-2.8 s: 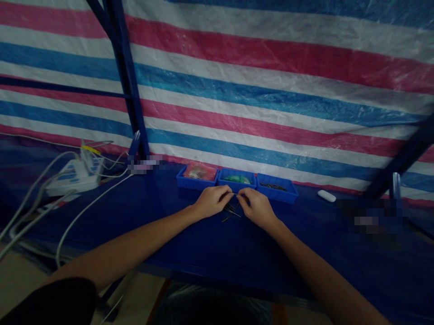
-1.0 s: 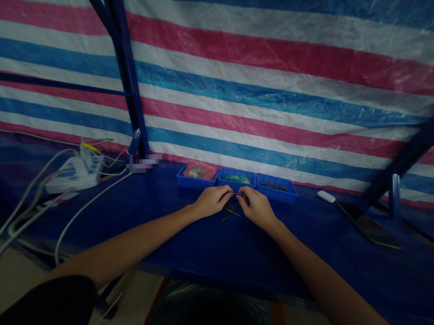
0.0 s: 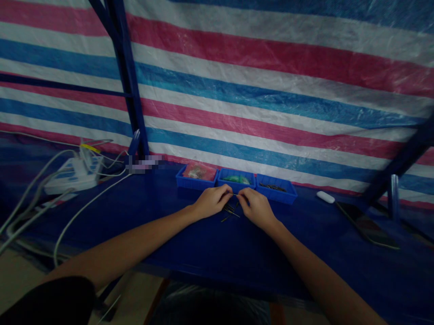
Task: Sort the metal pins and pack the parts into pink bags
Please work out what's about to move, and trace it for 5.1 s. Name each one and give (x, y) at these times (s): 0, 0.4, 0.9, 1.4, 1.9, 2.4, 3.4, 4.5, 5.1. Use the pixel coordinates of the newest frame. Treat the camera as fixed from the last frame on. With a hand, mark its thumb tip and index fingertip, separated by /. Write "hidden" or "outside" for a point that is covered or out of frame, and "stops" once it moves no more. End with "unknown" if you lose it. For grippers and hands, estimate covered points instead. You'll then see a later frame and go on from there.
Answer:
left hand: (231, 195)/(232, 195) (231, 194)/(231, 196) (231, 194)/(231, 197) (231, 194)/(232, 195) (231, 195)/(232, 195) (230, 193)/(230, 197) (226, 197)/(230, 200) (220, 208)/(221, 207) (222, 206)/(222, 205)
right hand: (239, 196)/(237, 199) (239, 197)/(237, 198) (238, 197)/(237, 197) (239, 197)/(238, 197) (240, 196)/(238, 199) (239, 195)/(238, 198) (234, 203)/(232, 199) stops

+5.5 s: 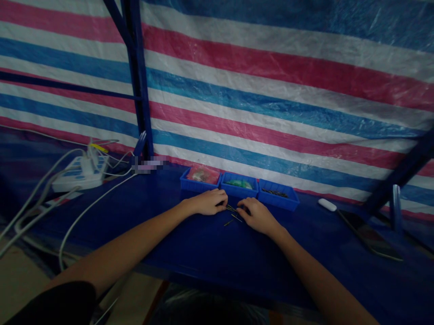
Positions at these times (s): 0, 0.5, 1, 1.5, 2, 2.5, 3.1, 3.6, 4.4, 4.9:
left hand: (225, 209)/(225, 208) (226, 207)/(225, 208) (228, 204)/(226, 207) (228, 204)/(226, 206) (230, 203)/(227, 206) (232, 204)/(230, 207) (233, 203)/(230, 206) (234, 202)/(232, 205) (234, 204)/(235, 203) (233, 202)/(232, 205)

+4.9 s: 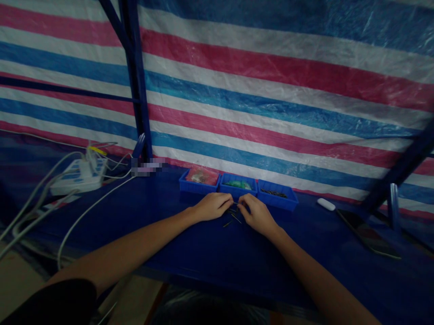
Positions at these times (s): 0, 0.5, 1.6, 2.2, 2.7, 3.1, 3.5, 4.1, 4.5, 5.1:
thin metal pin: (236, 203) (236, 203) (236, 202) (237, 201) (237, 201) (237, 200) (237, 200) (238, 198) (288, 187) hidden
left hand: (232, 203)/(232, 206) (233, 202)/(232, 205) (233, 202)/(232, 204) (233, 203)/(234, 203) (233, 203)/(233, 203) (232, 201)/(234, 201) (233, 201)/(234, 200) (233, 202)/(235, 200) (234, 212)/(236, 209) (232, 208)/(232, 210)
right hand: (240, 206)/(238, 206) (239, 205)/(239, 205) (240, 205)/(239, 204) (241, 202)/(240, 206) (240, 204)/(239, 205) (241, 202)/(240, 205) (241, 202)/(240, 206) (243, 200)/(242, 205) (283, 182)/(287, 182) (237, 209)/(236, 205)

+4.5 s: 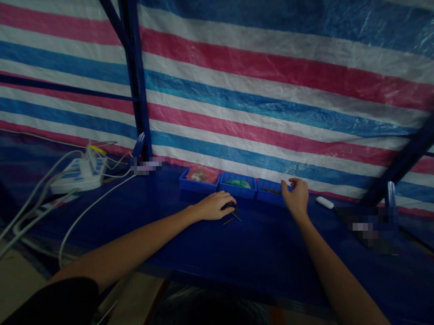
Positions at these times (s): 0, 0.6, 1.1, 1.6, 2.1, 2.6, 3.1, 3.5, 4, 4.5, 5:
thin metal pin: hidden hidden (231, 208) (233, 209) (234, 207) (235, 204) (236, 202) stops
left hand: (234, 210)/(236, 207) (232, 206)/(232, 208) (227, 206)/(228, 209) (229, 210)/(230, 209) (233, 205)/(231, 209) (233, 204)/(232, 207) (233, 204)/(233, 203) (232, 202)/(232, 203) stops
right hand: (283, 180)/(286, 180) (237, 207)/(236, 203) (237, 212)/(236, 208) (238, 212)/(236, 208) (237, 212)/(237, 210) (237, 206)/(238, 210) (240, 203)/(239, 207) (242, 203)/(241, 205) stops

